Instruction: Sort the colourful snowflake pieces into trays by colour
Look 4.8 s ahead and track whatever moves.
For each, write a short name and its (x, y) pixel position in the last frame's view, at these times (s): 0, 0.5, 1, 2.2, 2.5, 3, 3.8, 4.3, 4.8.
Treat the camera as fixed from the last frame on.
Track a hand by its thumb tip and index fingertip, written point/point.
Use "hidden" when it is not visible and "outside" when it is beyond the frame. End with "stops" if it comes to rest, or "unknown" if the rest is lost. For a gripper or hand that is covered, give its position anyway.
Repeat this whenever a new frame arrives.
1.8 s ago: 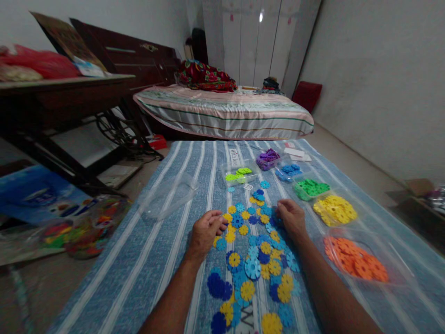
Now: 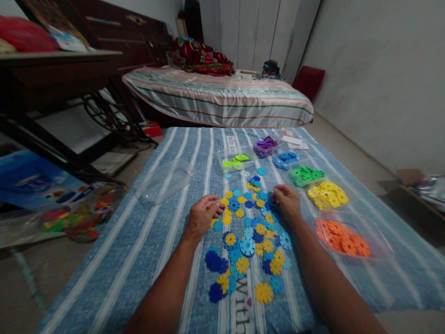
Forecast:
blue snowflake piece: (259, 223) (259, 223) (257, 222) (268, 213) (268, 212) (277, 205) (282, 200) (278, 201) (276, 202)
blue snowflake piece: hidden hidden hidden (229, 237) (228, 235) (227, 232) (221, 218) (216, 213) (216, 213)
yellow snowflake piece: (230, 239) (230, 239) (230, 239) (225, 223) hidden hidden (210, 232) stops
left hand: (221, 203)/(218, 200) (220, 202)/(218, 199) (227, 210)/(224, 203) (230, 233)/(228, 234) (223, 231)/(229, 228) (228, 241)/(234, 230) (226, 218)/(217, 221) (218, 205)/(212, 208) (218, 204)/(212, 206)
right hand: (273, 189)/(274, 190) (257, 220)/(260, 214) (260, 228)/(259, 220) (273, 214)/(277, 216) (273, 215)/(276, 215) (283, 206)/(285, 207) (287, 203)/(290, 205) (284, 203)/(285, 206) (281, 204)/(282, 205)

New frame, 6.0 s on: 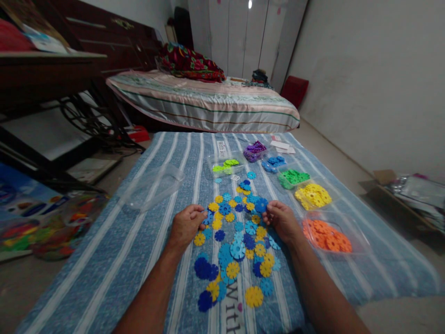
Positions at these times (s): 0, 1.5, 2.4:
blue snowflake piece: (225, 208) (225, 208) (229, 193)
right hand: (266, 206)/(269, 209) (241, 199)/(240, 201) (232, 193)/(236, 195)

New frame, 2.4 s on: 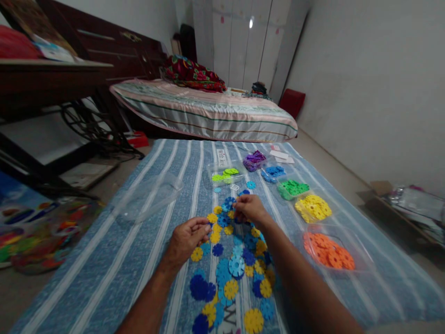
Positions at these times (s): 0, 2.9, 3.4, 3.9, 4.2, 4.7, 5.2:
blue snowflake piece: (229, 204) (225, 221) stops
right hand: (233, 203)/(237, 206) (268, 202)/(267, 203) (267, 201)/(267, 202) (266, 202)/(267, 203) (266, 202)/(266, 203) (265, 204)/(265, 204) (236, 215)/(234, 216)

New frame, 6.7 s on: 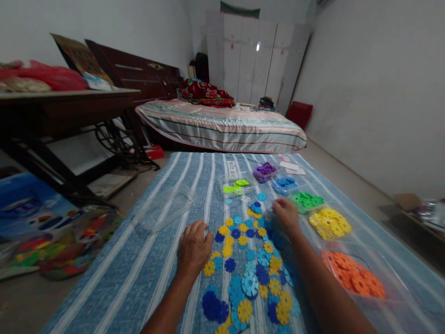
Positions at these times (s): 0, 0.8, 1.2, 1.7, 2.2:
right hand: (273, 203)/(273, 206) (275, 218)/(272, 217) stops

